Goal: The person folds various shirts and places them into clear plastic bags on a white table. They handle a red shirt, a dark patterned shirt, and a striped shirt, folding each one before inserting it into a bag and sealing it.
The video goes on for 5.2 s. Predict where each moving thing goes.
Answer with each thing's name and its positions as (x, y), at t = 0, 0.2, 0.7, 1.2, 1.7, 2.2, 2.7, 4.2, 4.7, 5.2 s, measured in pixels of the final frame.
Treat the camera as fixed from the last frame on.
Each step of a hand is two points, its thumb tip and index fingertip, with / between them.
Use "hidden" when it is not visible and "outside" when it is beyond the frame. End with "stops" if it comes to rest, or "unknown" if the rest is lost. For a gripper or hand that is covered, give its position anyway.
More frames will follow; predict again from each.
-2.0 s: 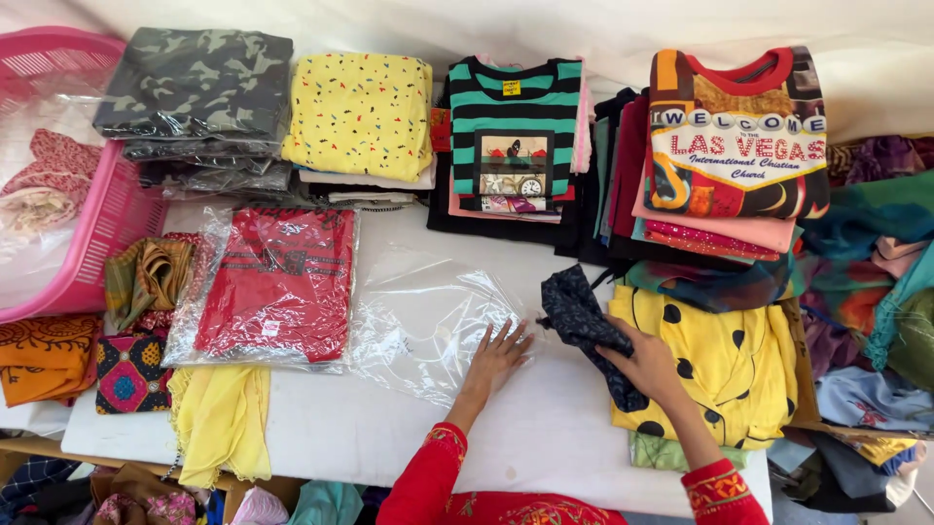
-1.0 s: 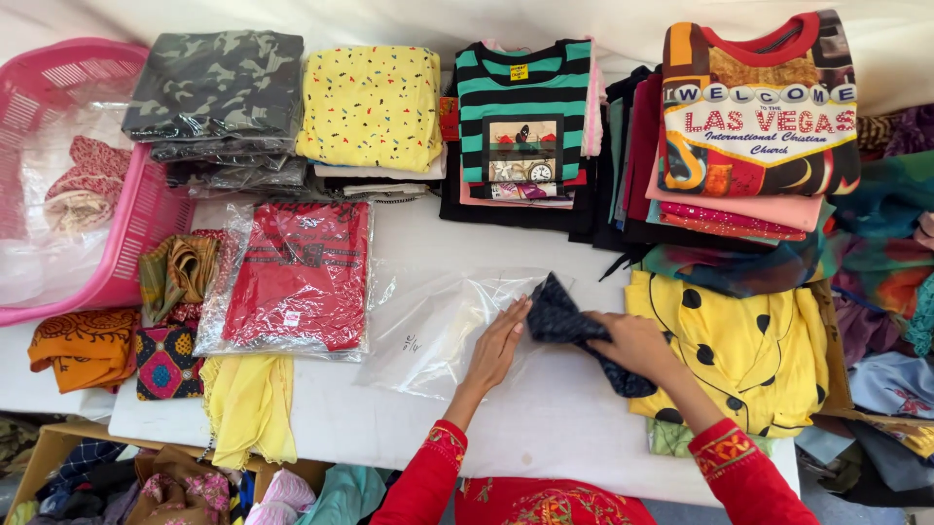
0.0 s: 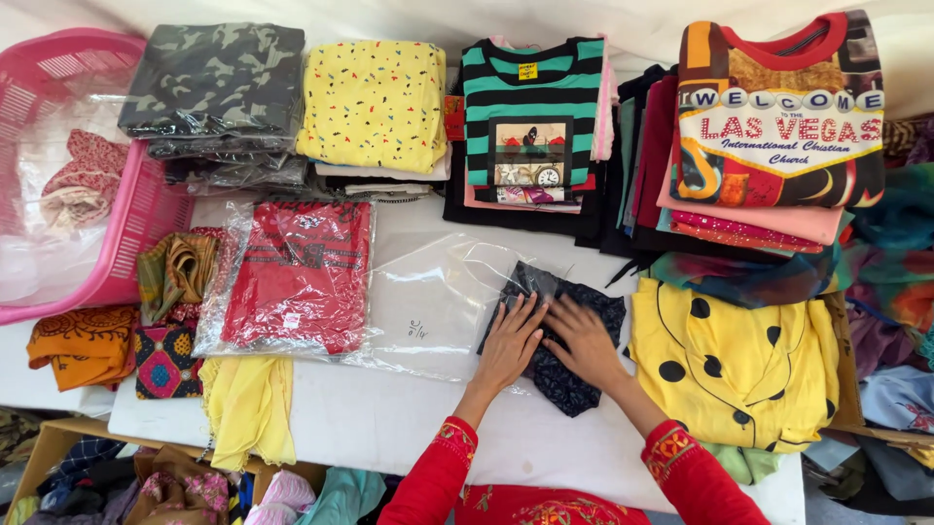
dark navy patterned shirt: (559, 335) (558, 333) (568, 328) (551, 330) (485, 319) (487, 310) (453, 310) (456, 338) (443, 332) (429, 320)
clear plastic bag: (452, 312) (453, 308) (459, 306) (458, 303) (464, 303) (458, 301) (461, 305) (487, 333) (480, 336) (462, 332)
left hand: (539, 330)/(544, 303) (540, 331)/(544, 302) (503, 315)/(503, 290) (533, 341)/(534, 306) (526, 333)/(530, 301) (518, 368)/(496, 334) (451, 387)/(436, 381) (375, 378)/(360, 366) (443, 362)/(434, 329) (462, 375)/(454, 336)
right hand: (543, 343)/(540, 315) (535, 360)/(532, 303) (554, 378)/(550, 364) (537, 355)/(539, 310) (487, 328)/(467, 299) (517, 325)/(503, 293) (476, 348)/(464, 309) (497, 379)/(489, 338) (523, 349)/(520, 310) (440, 373)/(443, 334)

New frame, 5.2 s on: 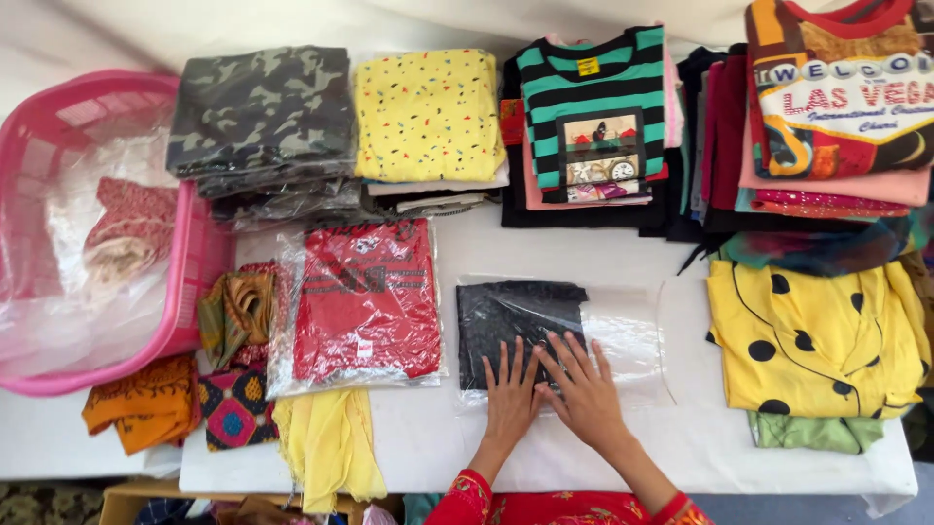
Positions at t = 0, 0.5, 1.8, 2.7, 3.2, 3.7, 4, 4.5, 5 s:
dark navy patterned shirt: (520, 334) (535, 329) (619, 301) (592, 335) (591, 333) (589, 336) (595, 338) (623, 412) (577, 399)
clear plastic bag: (558, 341) (566, 332) (626, 267) (594, 338) (594, 336) (592, 338) (600, 338) (633, 408) (582, 398)
left hand: (546, 385)/(534, 347) (583, 279)/(582, 256) (532, 266)/(537, 255) (528, 397)/(527, 399) (527, 395)/(529, 396) (581, 425)/(590, 409) (592, 402)/(601, 378) (610, 406)/(603, 394) (491, 361)/(482, 345)
right hand: (540, 387)/(539, 346) (599, 396)/(609, 364) (741, 289)/(736, 285) (672, 389)/(667, 386) (682, 385)/(667, 387) (668, 384)/(665, 389) (652, 405)/(677, 368) (697, 413)/(679, 381) (618, 339)/(623, 328)

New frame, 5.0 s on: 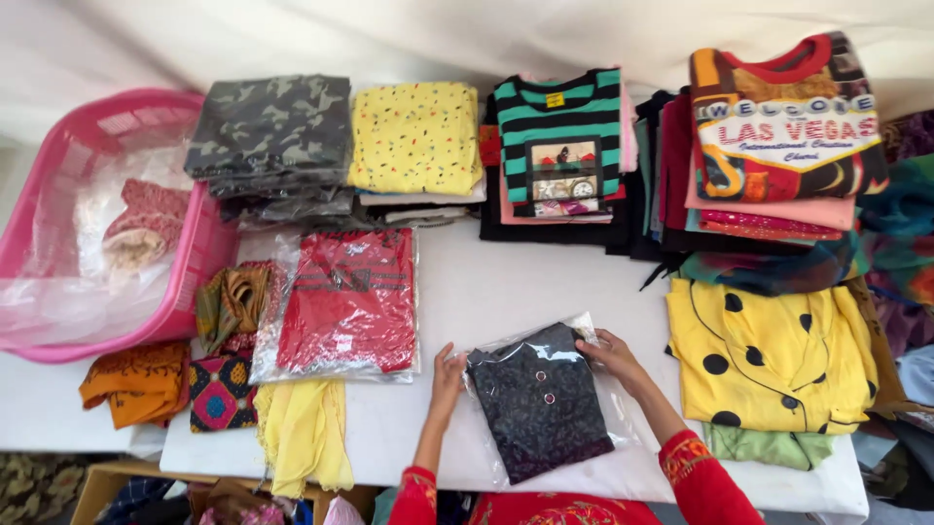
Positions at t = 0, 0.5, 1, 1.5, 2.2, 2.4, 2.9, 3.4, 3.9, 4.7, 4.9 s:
dark navy patterned shirt: (539, 403) (537, 413) (384, 347) (334, 297) stops
clear plastic bag: (543, 401) (541, 411) (388, 344) (337, 297) stops
clear plastic bag: (73, 309) (73, 309) (73, 309) (73, 309) (73, 309) (73, 309) (57, 304) outside (450, 331) (470, 379) (484, 376)
left hand: (458, 358)/(452, 344) (480, 403)/(472, 399) (320, 326)/(317, 321) (336, 316)/(310, 289) (313, 321)/(293, 297) (199, 304)/(211, 302) (61, 248)/(62, 251) (155, 208)/(117, 196) (529, 386)/(531, 376) (559, 419)/(561, 385) (569, 420)/(583, 394)
right hand: (577, 343)/(585, 336) (572, 373)/(593, 349) (431, 307)/(443, 294) (366, 288)/(403, 261) (394, 307)/(423, 278) (461, 337)/(483, 307) (478, 349)/(494, 319) (485, 348)/(501, 318) (553, 343)/(570, 318) (737, 462)/(743, 439) (664, 475)/(729, 425)

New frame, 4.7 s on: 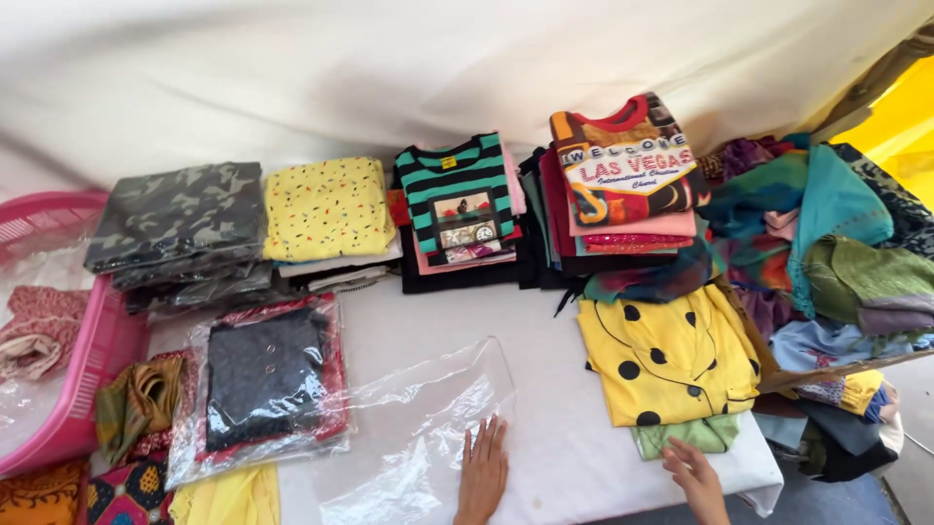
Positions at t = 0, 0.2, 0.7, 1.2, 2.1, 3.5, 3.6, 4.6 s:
clear plastic bag: (416, 437) (429, 432) (482, 471) (473, 395) (470, 409) (471, 363) stops
left hand: (506, 455)/(502, 421) (515, 453)/(523, 424) (540, 471)/(542, 445) (511, 403)/(480, 366) (461, 448)/(439, 421) (510, 234)/(505, 214) (496, 218)/(490, 210) (435, 211)/(407, 207)
right hand: (668, 457)/(669, 435) (608, 483)/(647, 420) (554, 433)/(550, 428) (554, 374)/(575, 341) (523, 419)/(523, 371) (517, 379)/(534, 345) stops

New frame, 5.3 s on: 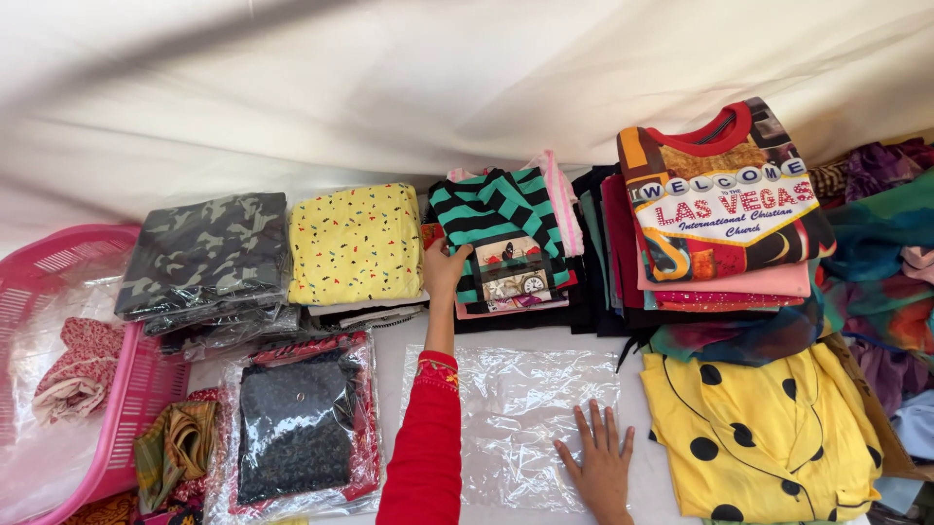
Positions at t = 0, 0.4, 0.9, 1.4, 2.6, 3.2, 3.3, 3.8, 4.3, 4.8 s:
clear plastic bag: (511, 424) (511, 424) (511, 424) (511, 424) (511, 424) (511, 424) (511, 424) (487, 432) (484, 439) (493, 420)
green and black striped shirt: (502, 233) (505, 228) (515, 222) (509, 219) (514, 206) (558, 382) (551, 403) (550, 417) (555, 412) (641, 406)
left hand: (469, 246)/(445, 239) (480, 242)/(456, 215) (502, 244)/(498, 203) (505, 238)/(510, 209) (516, 214)/(515, 197) (544, 404)/(557, 395) (543, 436)/(560, 426) (510, 456)/(474, 433) (513, 426)/(490, 407) (569, 458)/(570, 431)
right hand: (556, 444)/(580, 406) (558, 442)/(582, 405) (554, 444)/(577, 406) (551, 443)/(575, 405) (552, 440)/(577, 404) (595, 425)/(591, 401) (607, 419)/(609, 400) (543, 448)/(524, 406) (539, 446)/(526, 409) (651, 397)/(648, 385)

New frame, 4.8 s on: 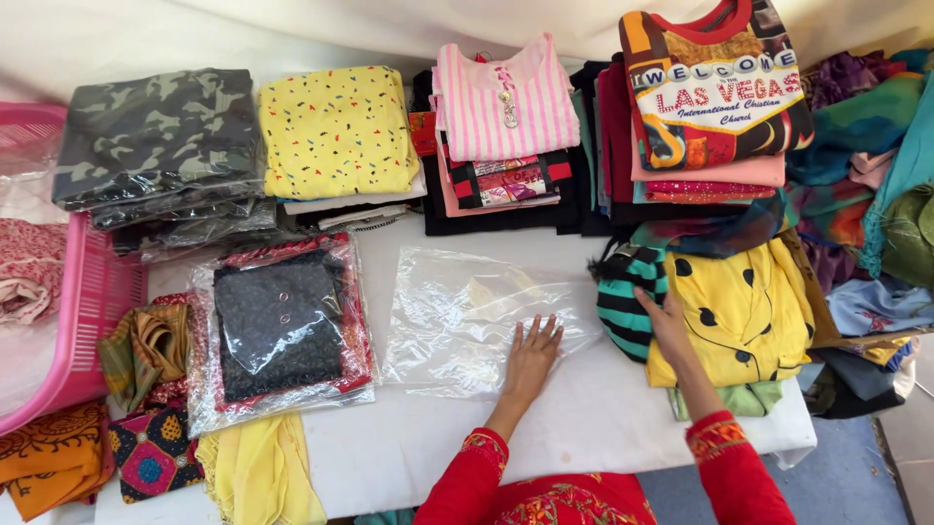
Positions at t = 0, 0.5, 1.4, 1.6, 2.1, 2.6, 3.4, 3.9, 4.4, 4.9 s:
clear plastic bag: (485, 322) (485, 326) (480, 334) (473, 334) (468, 328) (456, 328) (454, 328) (500, 333) (487, 327) (480, 326)
green and black striped shirt: (630, 298) (595, 353) (561, 351) (556, 351) (542, 347) (487, 333) (460, 339) (520, 330) (491, 328) (441, 324)
left hand: (559, 351)/(560, 327) (540, 336)/(546, 314) (543, 369)/(532, 327) (534, 367)/(525, 330) (508, 405)/(494, 374) (505, 425)/(494, 395) (488, 415)/(491, 403) (505, 420)/(511, 409) (500, 420)/(506, 411) (498, 422)/(502, 413)
right hand: (639, 290)/(635, 280) (584, 353)/(572, 332) (578, 356)/(576, 336) (565, 353)/(558, 341) (504, 380)/(483, 343) (442, 363)/(423, 324) (464, 362)/(444, 322) (541, 350)/(542, 308) (496, 354)/(488, 314) (445, 348)/(428, 308)

